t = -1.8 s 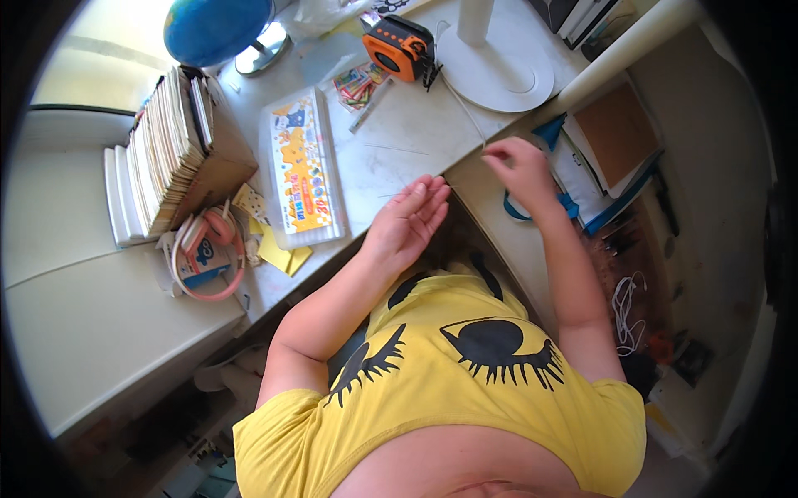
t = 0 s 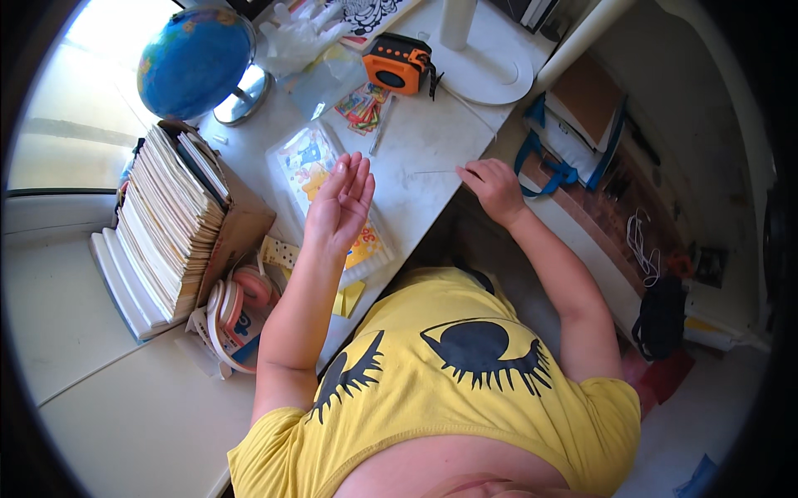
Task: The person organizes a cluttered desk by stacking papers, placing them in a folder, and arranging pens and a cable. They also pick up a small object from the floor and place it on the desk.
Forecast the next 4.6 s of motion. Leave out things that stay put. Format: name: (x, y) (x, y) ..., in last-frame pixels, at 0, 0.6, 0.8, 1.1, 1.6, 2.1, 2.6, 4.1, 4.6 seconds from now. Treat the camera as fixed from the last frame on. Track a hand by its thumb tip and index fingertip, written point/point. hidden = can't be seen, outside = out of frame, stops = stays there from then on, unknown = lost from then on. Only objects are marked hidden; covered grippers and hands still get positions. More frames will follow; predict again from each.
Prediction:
clear pen body with grip: (379, 137) (379, 137) (379, 137) (379, 137) (379, 137) (379, 137) (379, 137) (404, 143) (408, 142)
clear pen rear barrel: (389, 108) (389, 108) (389, 108) (389, 108) (389, 108) (389, 108) (389, 108) (440, 130) (446, 134)
thin pen refill: (439, 172) (461, 170) (460, 172) (450, 173) (434, 181) (438, 175) hidden (450, 153) (446, 162)
left hand: (340, 164)/(347, 158) (402, 171)/(409, 168) (410, 171)/(416, 168) (412, 169)/(417, 167) (401, 164)/(411, 165) (417, 172)/(430, 170) (416, 166)/(430, 166) (409, 148)/(405, 144) (408, 146)/(402, 145)
right hand: (471, 179)/(462, 169) (459, 181)/(452, 164) (457, 184)/(448, 168) (451, 185)/(438, 172) (424, 192)/(421, 181) (422, 152)/(413, 158) (409, 151)/(404, 156) (484, 116)/(477, 116) (491, 123)/(485, 121)

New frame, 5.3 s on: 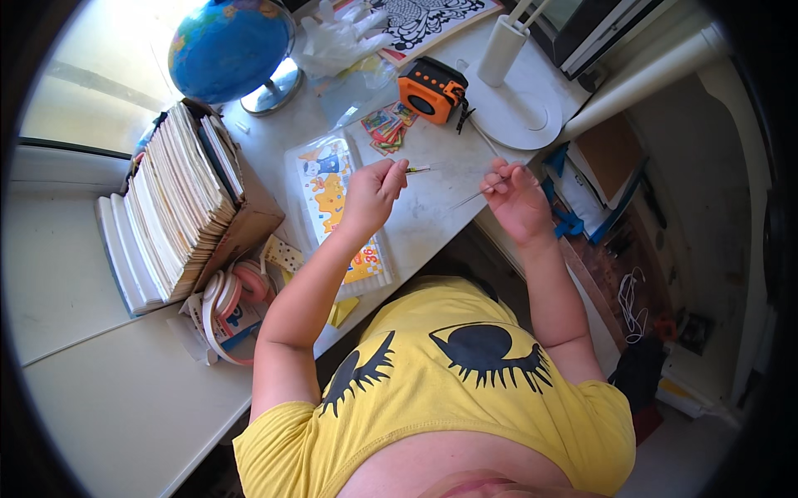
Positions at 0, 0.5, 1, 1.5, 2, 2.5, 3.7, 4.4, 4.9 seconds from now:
clear pen body with grip: (401, 172) (387, 162) (373, 153) (379, 178) (395, 164) (392, 159) (396, 158) (364, 145) (385, 163)
thin pen refill: (471, 198) (467, 193) (464, 194) (469, 191) (463, 193) (446, 199) (419, 192) (428, 184) (465, 156)
small green refill fragment: (418, 169) (395, 145) (381, 156) (393, 161) (406, 167) (413, 167) (419, 165) (432, 182) (432, 182)
left hand: (406, 167)/(402, 182) (386, 172)/(392, 163) (372, 158)/(375, 151) (376, 169)/(380, 163) (379, 153)/(392, 156) (389, 152)/(392, 151) (393, 151)/(397, 149) (356, 139)/(360, 139) (374, 164)/(378, 159)
right hand: (519, 174)/(516, 169) (500, 175)/(496, 174) (496, 176)/(492, 176) (496, 175)/(491, 174) (495, 178)/(491, 175) (466, 180)/(463, 178) (431, 174)/(429, 172) (446, 163)/(446, 163) (499, 141)/(493, 137)

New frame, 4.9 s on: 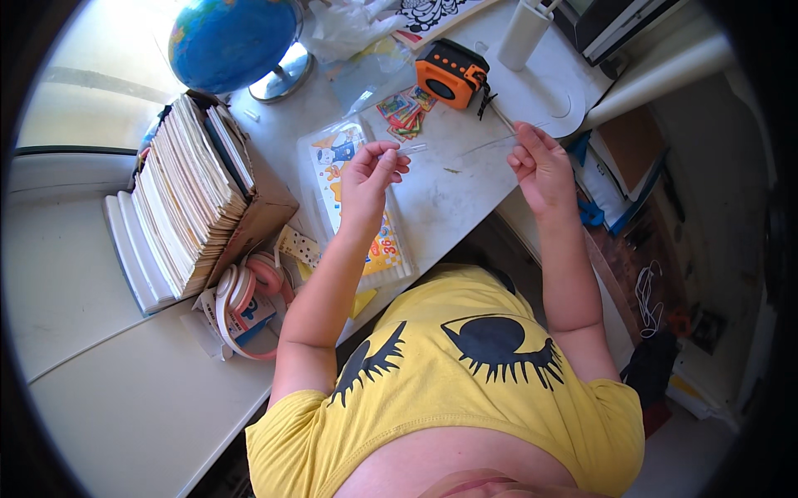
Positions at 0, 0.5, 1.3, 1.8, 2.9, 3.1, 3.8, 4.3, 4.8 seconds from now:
clear pen body with grip: (403, 151) (415, 163) (430, 165) (443, 165) (440, 164) (435, 161) (439, 161) stops
thin pen refill: (487, 144) (484, 144) (485, 146) (472, 153) (463, 148) (466, 147) (469, 149) (477, 153) (477, 155)
left hand: (391, 152)/(396, 147) (407, 164)/(410, 159) (422, 167)/(424, 160) (432, 168)/(436, 161) (421, 164)/(434, 163) (417, 162)/(430, 158) (426, 166)/(431, 156) stops
right hand: (523, 129)/(516, 124) (527, 129)/(521, 123) (512, 134)/(506, 129) (494, 142)/(491, 135) (539, 140)/(520, 110) (552, 142)/(533, 108) (554, 146)/(536, 116) (550, 144)/(532, 114) (543, 147)/(521, 120)

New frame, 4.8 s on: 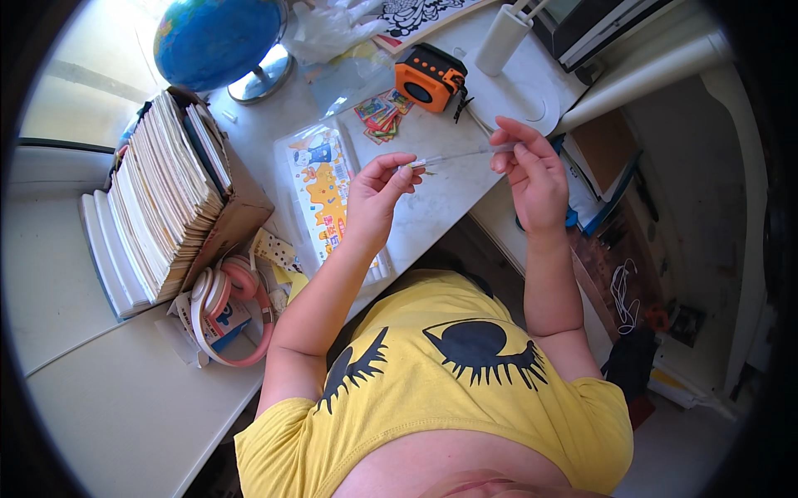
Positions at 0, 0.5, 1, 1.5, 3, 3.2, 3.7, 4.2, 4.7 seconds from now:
clear pen body with grip: (419, 164) (425, 163) (429, 162) (431, 163) (330, 102) (329, 103) (314, 98) stops
clear pen rear barrel: (497, 148) (479, 155) (475, 156) (463, 158) (348, 85) (347, 86) (334, 79) stops
left hand: (407, 169)/(412, 158) (418, 169)/(421, 156) (422, 166)/(427, 155) (420, 165)/(426, 158) (318, 111)/(315, 109) (317, 111)/(314, 104) (363, 143)/(358, 133) (408, 178)/(409, 166) (405, 169)/(406, 156)
right hand: (520, 147)/(498, 121) (502, 151)/(479, 128) (499, 153)/(476, 131) (483, 154)/(460, 134) (438, 178)/(440, 171) (436, 177)/(437, 172) (436, 175)/(438, 173) (434, 176)/(436, 172) (438, 167)/(438, 169)

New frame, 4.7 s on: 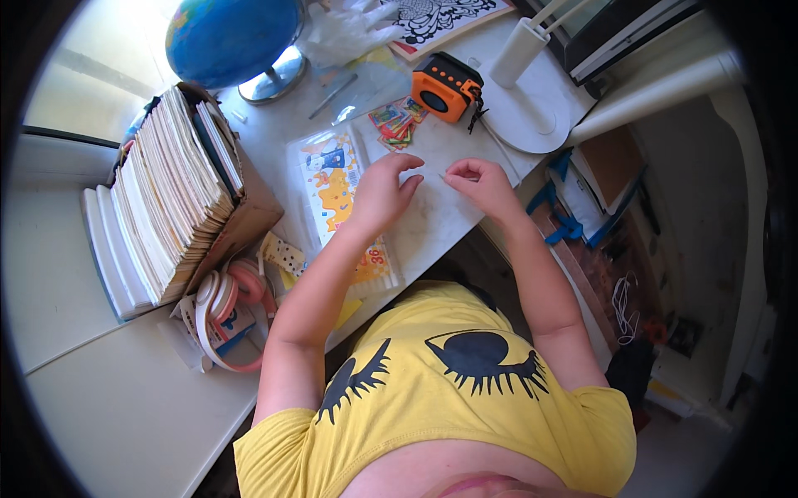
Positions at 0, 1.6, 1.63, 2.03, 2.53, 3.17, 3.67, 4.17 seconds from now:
small green refill fragment: (443, 177) (601, 297) (602, 297) hidden hidden hidden hidden hidden
left hand: (418, 178)/(420, 165) (579, 370)/(588, 358) (592, 395)/(600, 381) unknown
right hand: (451, 177)/(451, 179) (603, 303)/(602, 296) (605, 306)/(604, 299) (617, 313)/(617, 307) (617, 308)/(617, 303) (607, 287)/(606, 282) (612, 304)/(611, 298) (606, 306)/(605, 301)

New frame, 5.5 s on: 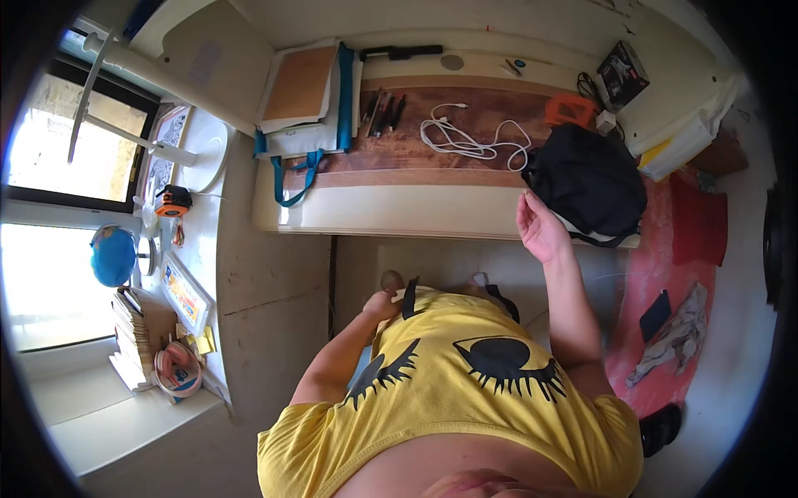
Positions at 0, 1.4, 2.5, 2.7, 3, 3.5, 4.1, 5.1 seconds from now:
left hand: (402, 301)/(395, 292) (424, 275)/(420, 266) (538, 283)/(533, 274) (568, 274)/(563, 265) (575, 274)/(567, 266) (567, 294)/(557, 288) (540, 285)/(531, 291) (402, 283)/(396, 275)
right hand: (530, 197)/(527, 192) (606, 198)/(595, 189) (662, 243)/(653, 234) (660, 227)/(652, 219) (664, 202)/(653, 199) (652, 182)/(650, 182) (618, 266)/(618, 274) (457, 215)/(447, 201)

